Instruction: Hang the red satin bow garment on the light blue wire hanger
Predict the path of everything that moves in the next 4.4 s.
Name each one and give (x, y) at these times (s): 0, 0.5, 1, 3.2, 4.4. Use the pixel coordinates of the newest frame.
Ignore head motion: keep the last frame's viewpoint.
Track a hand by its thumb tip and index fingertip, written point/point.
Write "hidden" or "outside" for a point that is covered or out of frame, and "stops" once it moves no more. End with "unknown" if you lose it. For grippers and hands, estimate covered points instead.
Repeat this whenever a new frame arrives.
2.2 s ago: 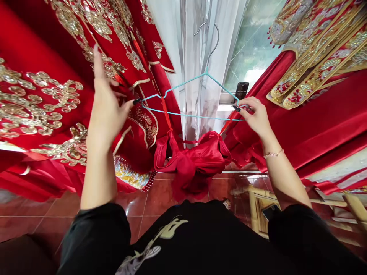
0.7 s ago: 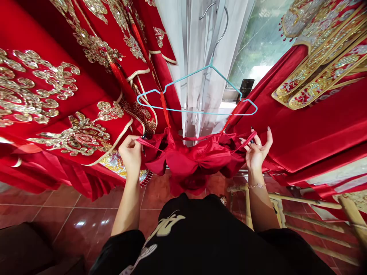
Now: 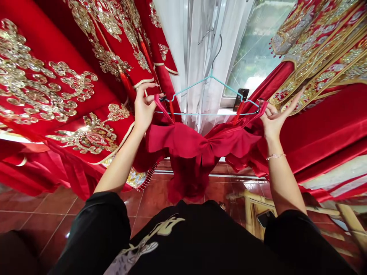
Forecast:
left hand: (164, 96)/(156, 88) (169, 100)/(168, 91) (145, 123)/(149, 117) (239, 112)/(246, 103) (254, 108)/(256, 95)

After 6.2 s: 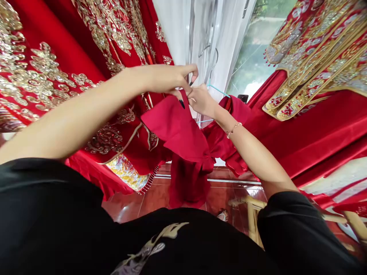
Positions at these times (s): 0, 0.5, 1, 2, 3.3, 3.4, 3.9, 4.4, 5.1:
red satin bow garment: (196, 150) (195, 151) (197, 159) (199, 155) (195, 157) (194, 156) (196, 157) (198, 148) (198, 166)
light blue wire hanger: (210, 89) (210, 89) (210, 89) (210, 89) (210, 89) (210, 89) (210, 89) (210, 89) (217, 100)
left hand: (184, 84)/(180, 85) (181, 113)/(177, 97) (202, 126)/(213, 109) unknown
right hand: (183, 98)/(182, 104) (239, 83)/(235, 76) (231, 116)/(235, 102) (230, 113)/(228, 114) (232, 119)/(231, 106) (231, 119)/(232, 105) (230, 117)/(234, 105) (254, 117)/(254, 116) (246, 152)/(253, 142)

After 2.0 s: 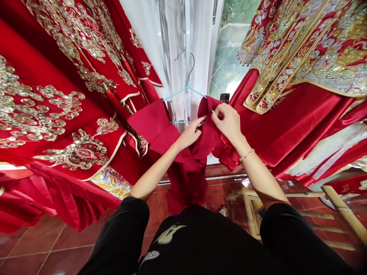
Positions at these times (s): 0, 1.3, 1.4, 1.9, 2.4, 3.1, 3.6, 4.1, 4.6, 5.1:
red satin bow garment: (189, 155) (186, 158) (185, 157) (186, 158) (188, 149) (190, 167) (187, 177) (183, 198) (183, 190) (177, 195)
light blue wire hanger: (188, 102) (188, 102) (188, 102) (188, 102) (188, 102) (197, 100) (186, 102) stops
right hand: (214, 111)/(212, 112) (217, 116)/(214, 105) (215, 117)/(214, 104) (215, 116)/(216, 104) (236, 113)/(235, 112) (233, 146)/(239, 136) (223, 167)/(221, 166) (218, 188)/(220, 191) (215, 178)/(214, 177) (207, 181)/(207, 183)

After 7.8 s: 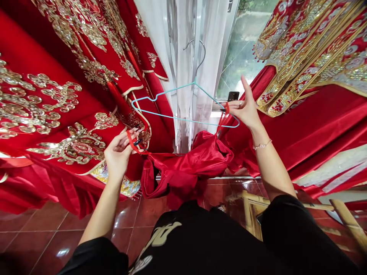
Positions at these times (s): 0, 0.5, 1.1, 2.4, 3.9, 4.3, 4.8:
red satin bow garment: (186, 170) (178, 169) (182, 169) (188, 169) (190, 159) (192, 161) (195, 159)
left hand: (139, 141)/(132, 131) (131, 121)/(126, 114) (151, 108)/(152, 104) (151, 158)/(148, 158) (159, 109)/(163, 103) (171, 103)/(173, 94) (167, 104)/(175, 96)
right hand: (224, 108)/(235, 80) (223, 109)/(221, 104) (223, 108)/(219, 103) (224, 147)/(225, 147) (239, 134)/(245, 123) (250, 129)/(260, 117) (233, 111)/(237, 102)

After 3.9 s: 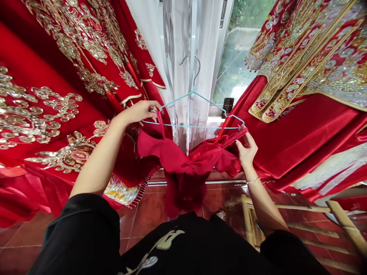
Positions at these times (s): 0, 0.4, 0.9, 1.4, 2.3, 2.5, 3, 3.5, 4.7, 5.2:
red satin bow garment: (188, 165) (190, 167) (193, 165) (188, 163) (189, 157) (190, 157) (193, 158) (187, 159) (186, 159) (183, 161)
left hand: (157, 116)/(161, 111) (168, 111)/(170, 102) (164, 112)/(172, 104) (149, 141)/(152, 136) (180, 93)/(172, 101) (186, 100)/(188, 94) (223, 127)/(230, 116) (221, 136)/(224, 130) (209, 121)/(212, 124) (165, 122)/(164, 98)
right hand: (235, 139)/(240, 129) (245, 134)/(254, 123) (228, 118)/(232, 110) (233, 140)/(223, 134) (238, 115)/(232, 118) (235, 118)/(231, 121) (241, 112)/(236, 117) (215, 95)/(210, 100) (205, 107)/(198, 88) (206, 120)/(208, 99)

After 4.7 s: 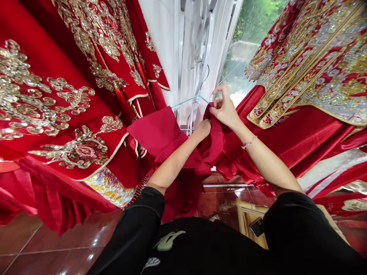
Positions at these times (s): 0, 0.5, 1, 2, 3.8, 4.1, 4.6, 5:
red satin bow garment: (188, 160) (186, 162) (190, 160) (188, 162) (195, 158) (192, 156) (190, 156) (192, 168)
light blue wire hanger: (198, 109) (198, 109) (198, 109) (198, 109) (194, 115) (193, 116) (193, 117) (196, 110)
left hand: (212, 124)/(213, 128) (171, 123)/(171, 99) (163, 122)/(167, 102) (159, 123)/(163, 108) (149, 114)/(154, 114) (148, 107)/(158, 106) (145, 99)/(150, 102) (137, 144)/(145, 146)
right hand: (210, 111)/(205, 92) (209, 123)/(213, 103) (212, 126)/(221, 108) (223, 127)/(222, 107) (236, 132)/(242, 130) (237, 133)/(242, 133) (240, 136)/(242, 135) (237, 156)/(243, 153)

